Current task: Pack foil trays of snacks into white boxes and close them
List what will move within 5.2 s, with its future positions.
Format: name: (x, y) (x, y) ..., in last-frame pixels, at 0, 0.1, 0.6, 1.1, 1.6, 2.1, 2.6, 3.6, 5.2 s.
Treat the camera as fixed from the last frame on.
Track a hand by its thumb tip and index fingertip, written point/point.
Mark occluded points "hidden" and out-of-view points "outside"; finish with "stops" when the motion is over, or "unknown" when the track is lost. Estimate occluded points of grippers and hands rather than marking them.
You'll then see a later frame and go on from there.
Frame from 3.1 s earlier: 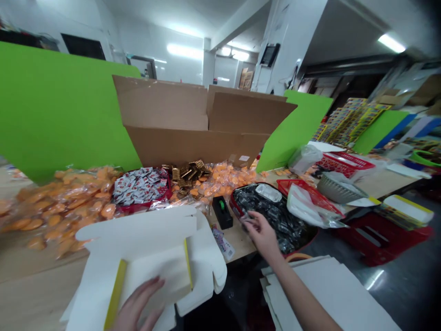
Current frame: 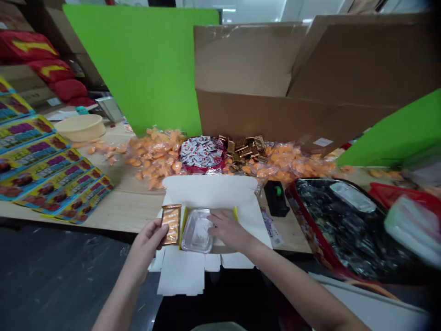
gold foil packet: (170, 224) (178, 233) (193, 233) (191, 235) (182, 226) (189, 229) (205, 224) stops
foil tray: (198, 231) (199, 230) (200, 227) (200, 227) (200, 227) (200, 225) (206, 226) (203, 225) (202, 226)
stick in clear wrapper: hidden hidden (232, 178) (238, 169) (237, 218) (218, 229) (227, 232) stops
left hand: (170, 225)/(170, 228) (177, 230)/(177, 234) (191, 232)/(193, 233) (190, 229)/(190, 231) (182, 223)/(181, 228) (188, 225)/(188, 225) (201, 224)/(198, 213) (207, 241)/(208, 227) (192, 154)/(192, 156)
right hand: (211, 232)/(211, 233) (211, 230)/(204, 228) (244, 168)/(243, 171) (255, 165)/(254, 168) (257, 225)/(253, 230) (221, 227)/(220, 230) (230, 237)/(231, 234) (229, 222)/(231, 208) unknown

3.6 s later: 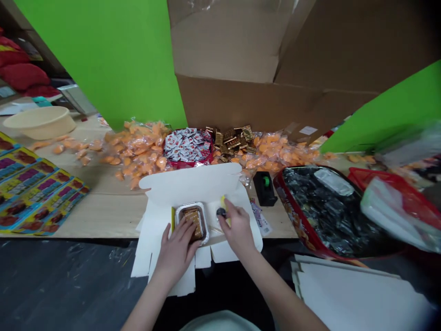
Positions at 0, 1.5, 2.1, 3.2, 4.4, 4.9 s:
white and red sachet: hidden (174, 152) (197, 230) stops
wrapped orange piece: hidden hidden hidden (140, 130) (186, 217) (190, 228)
wrapped orange piece: hidden hidden hidden (307, 154) (220, 216) (220, 217)
left hand: (196, 240)/(196, 225) (176, 149)/(177, 151) (180, 225)/(186, 218) (134, 127)/(141, 126) (193, 193)/(189, 179) (159, 212)/(161, 205)

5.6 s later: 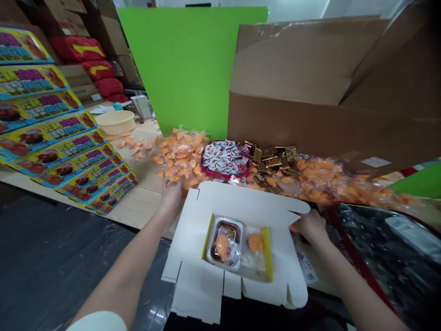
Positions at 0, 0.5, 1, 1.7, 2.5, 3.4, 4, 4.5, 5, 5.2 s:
white box with colorful printed outside: (238, 245) (238, 245) (241, 242) (239, 264) (238, 235) (241, 240) (250, 241) (251, 234) (253, 235) (258, 241)
wrapped orange piece: (175, 181) (202, 236) (250, 247) hidden hidden hidden hidden hidden hidden hidden
left hand: (185, 189)/(185, 179) (200, 239)/(196, 235) (218, 245)/(218, 224) (208, 274)/(218, 246) (223, 236)/(218, 221) (206, 211)/(213, 205) (228, 263)/(236, 241) (231, 240)/(249, 231) (238, 246)/(253, 233) (238, 252)/(253, 243)
right hand: (294, 216)/(292, 213) (289, 262)/(286, 239) (275, 234)/(271, 227) (277, 294)/(270, 264) (282, 215)/(276, 217) (274, 244)/(271, 225) (288, 257)/(286, 240) (318, 217)/(313, 220) unknown

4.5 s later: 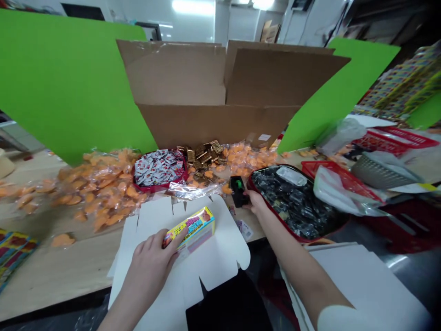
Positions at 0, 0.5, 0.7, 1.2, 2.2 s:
white box with colorful printed outside: (191, 231) (190, 231) (192, 236) (178, 240) (129, 245)
left hand: (170, 248)/(185, 230) (175, 250)/(185, 230) (174, 255)/(184, 240) (169, 262)/(182, 245) (106, 283)/(95, 265)

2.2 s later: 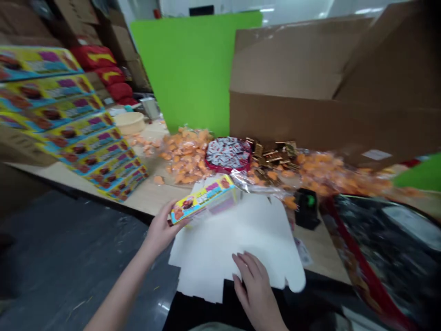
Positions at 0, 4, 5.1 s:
white box with colorful printed outside: (205, 200) (145, 188) (145, 188)
white box with colorful printed outside: (234, 239) (248, 233) (250, 239)
left hand: (185, 218)/(180, 203) (227, 206)/(225, 202) (213, 209)/(223, 196)
right hand: (240, 272)/(236, 252) (344, 190)/(344, 183) (241, 212)/(234, 201)

